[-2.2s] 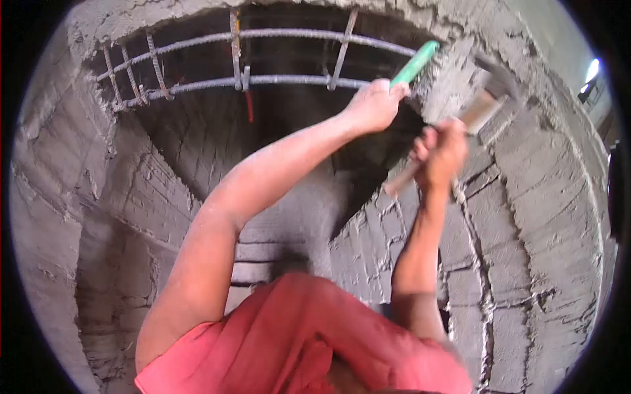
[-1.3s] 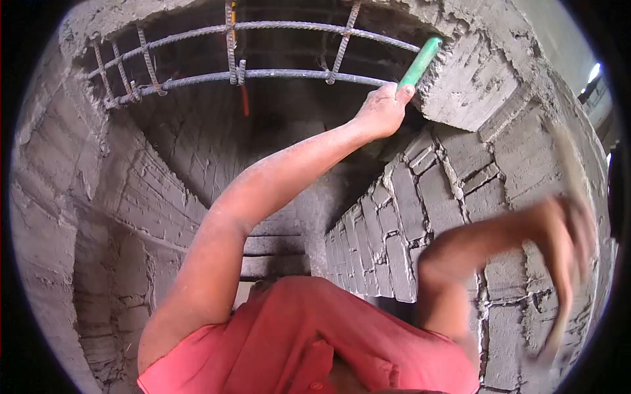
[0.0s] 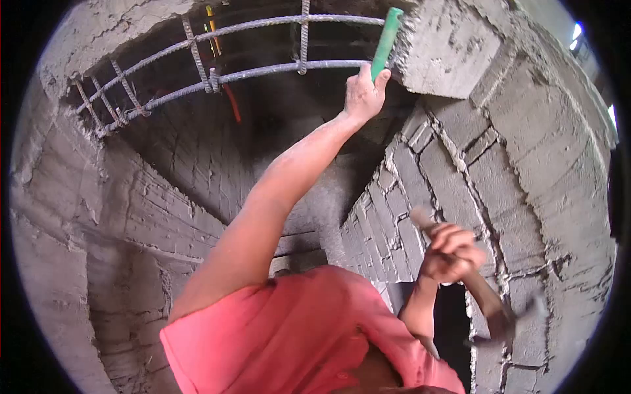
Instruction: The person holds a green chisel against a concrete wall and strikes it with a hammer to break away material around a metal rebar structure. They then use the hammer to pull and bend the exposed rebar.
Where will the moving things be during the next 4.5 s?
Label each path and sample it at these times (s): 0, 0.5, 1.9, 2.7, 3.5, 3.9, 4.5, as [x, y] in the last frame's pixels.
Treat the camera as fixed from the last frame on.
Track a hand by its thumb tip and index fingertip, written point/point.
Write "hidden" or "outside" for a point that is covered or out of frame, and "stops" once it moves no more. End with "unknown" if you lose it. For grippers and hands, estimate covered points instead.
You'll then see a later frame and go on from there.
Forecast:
green chisel: [385, 45] [379, 43] [385, 43] [409, 62] [403, 62] [397, 56] [397, 50]
claw hammer with wooden handle: [473, 282] [412, 270] [422, 226] [450, 232] [470, 196] [461, 173] [443, 92]
left hand: [391, 70]/[377, 71] [382, 67]/[369, 70] [397, 75]/[383, 77] [414, 88]/[400, 94] [399, 80]/[390, 86] [390, 73]/[388, 84] [390, 67]/[389, 81]
right hand: [462, 270]/[460, 254] [400, 275]/[402, 280] [404, 227]/[405, 229] [435, 233]/[432, 233] [456, 211]/[447, 179] [429, 146]/[434, 130] [432, 98]/[421, 107]

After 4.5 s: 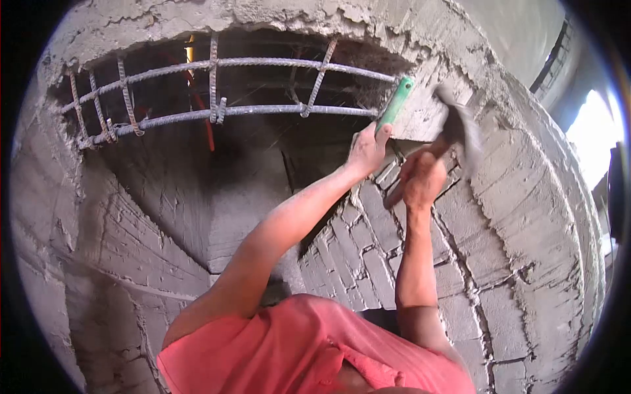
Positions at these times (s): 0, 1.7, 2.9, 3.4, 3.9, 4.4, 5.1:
green chisel: [394, 105] [388, 104] [406, 118] [401, 111] [403, 109] [398, 107] [379, 100]
claw hammer with wooden handle: [437, 150] [421, 135] [462, 202] [474, 214] [462, 193] [423, 134] [480, 184]
left hand: [389, 122]/[382, 131] [390, 120]/[377, 129] [400, 136]/[387, 141] [398, 126]/[386, 133] [397, 123]/[384, 133] [394, 119]/[383, 129] [376, 114]/[377, 133]
right hand: [431, 156]/[416, 159] [421, 136]/[413, 148] [465, 208]/[441, 194] [476, 218]/[458, 198] [452, 178]/[435, 175] [427, 138]/[414, 150] [484, 181]/[463, 167]

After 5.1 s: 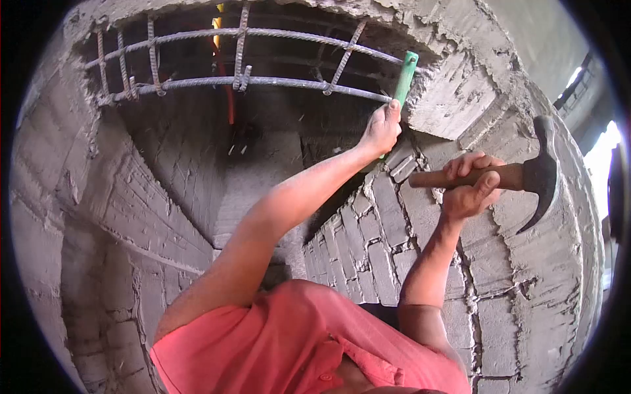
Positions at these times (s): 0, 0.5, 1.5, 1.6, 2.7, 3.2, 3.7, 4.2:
green chisel: [402, 87] [436, 93] [418, 87] [420, 86] [424, 97] [421, 84] [420, 84] [416, 81]
claw hammer with wooden handle: [495, 177] [520, 164] [481, 124] [479, 127] [454, 198] [484, 211] [463, 186] [431, 141]
left hand: [398, 99]/[397, 119] [432, 111]/[426, 121] [413, 97]/[414, 122] [415, 98]/[415, 122] [418, 112]/[398, 111] [417, 97]/[395, 99] [411, 93]/[390, 93] [406, 90]/[382, 84]
right hand: [499, 174]/[480, 159] [528, 156]/[515, 139] [468, 109]/[459, 123] [462, 110]/[456, 122] [464, 206]/[439, 188] [482, 230]/[483, 186] [461, 194]/[452, 158] [442, 149]/[418, 136]

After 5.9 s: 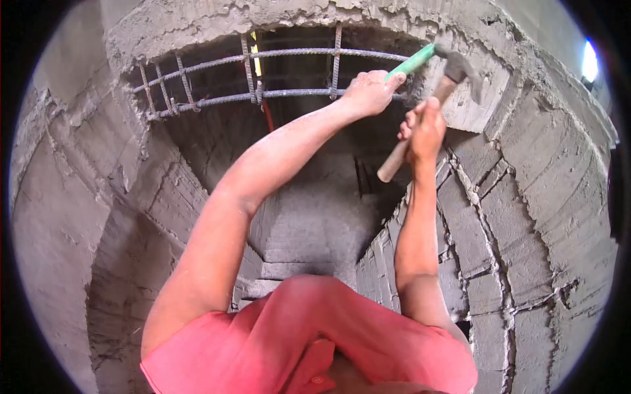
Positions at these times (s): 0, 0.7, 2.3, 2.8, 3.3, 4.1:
green chisel: [410, 64] [414, 66] [408, 66] [403, 74] [401, 126] [416, 76]
claw hammer with wooden handle: [436, 101] [532, 178] [433, 102] [419, 215] [422, 224] [410, 135]
left hand: [402, 80]/[391, 84] [401, 77]/[393, 83] [403, 73]/[395, 91] [398, 90]/[388, 95] [395, 140]/[385, 138] [406, 87]/[411, 101]
right hand: [433, 98]/[418, 108] [552, 226]/[542, 164] [427, 97]/[414, 113] [405, 211]/[400, 218] [422, 226]/[412, 224] [392, 135]/[404, 125]

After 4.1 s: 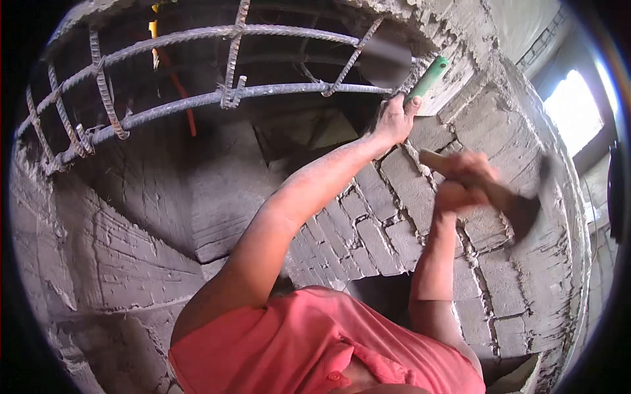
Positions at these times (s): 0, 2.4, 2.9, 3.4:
claw hammer with wooden handle: [488, 189] [533, 172] [544, 166] [505, 137]
right hand: [486, 195]/[462, 164] [537, 182]/[518, 145] [547, 167]/[528, 143] [500, 131]/[481, 129]

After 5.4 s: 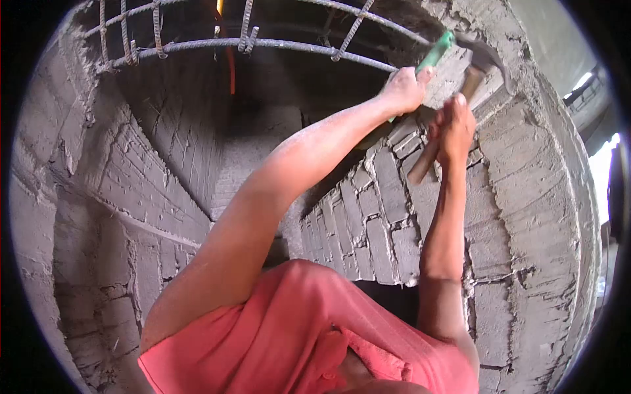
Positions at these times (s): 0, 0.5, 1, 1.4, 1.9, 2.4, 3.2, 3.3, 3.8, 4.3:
green chisel: [430, 60] [433, 59] [433, 60] [435, 60] [431, 65] [397, 88] [414, 76] [415, 75] [413, 73] [430, 62]
claw hammer with wooden handle: [463, 97] [462, 98] [456, 98] [549, 151] [589, 222] [427, 217] [427, 167] [438, 155] [432, 117] [410, 96]
left hand: [432, 69]/[418, 83] [434, 67]/[417, 80] [435, 68]/[417, 80] [436, 70]/[419, 85] [423, 80]/[409, 86] [397, 99]/[384, 106] [403, 85]/[404, 96] [404, 84]/[404, 97] [403, 80]/[401, 95] [408, 84]/[399, 96]
right hand: [463, 95]/[450, 103] [462, 97]/[450, 107] [456, 95]/[445, 111] [539, 155]/[521, 133] [575, 278]/[586, 214] [412, 210]/[410, 216] [436, 180]/[431, 154] [448, 161]/[436, 137] [430, 112]/[422, 121] [411, 95]/[408, 111]

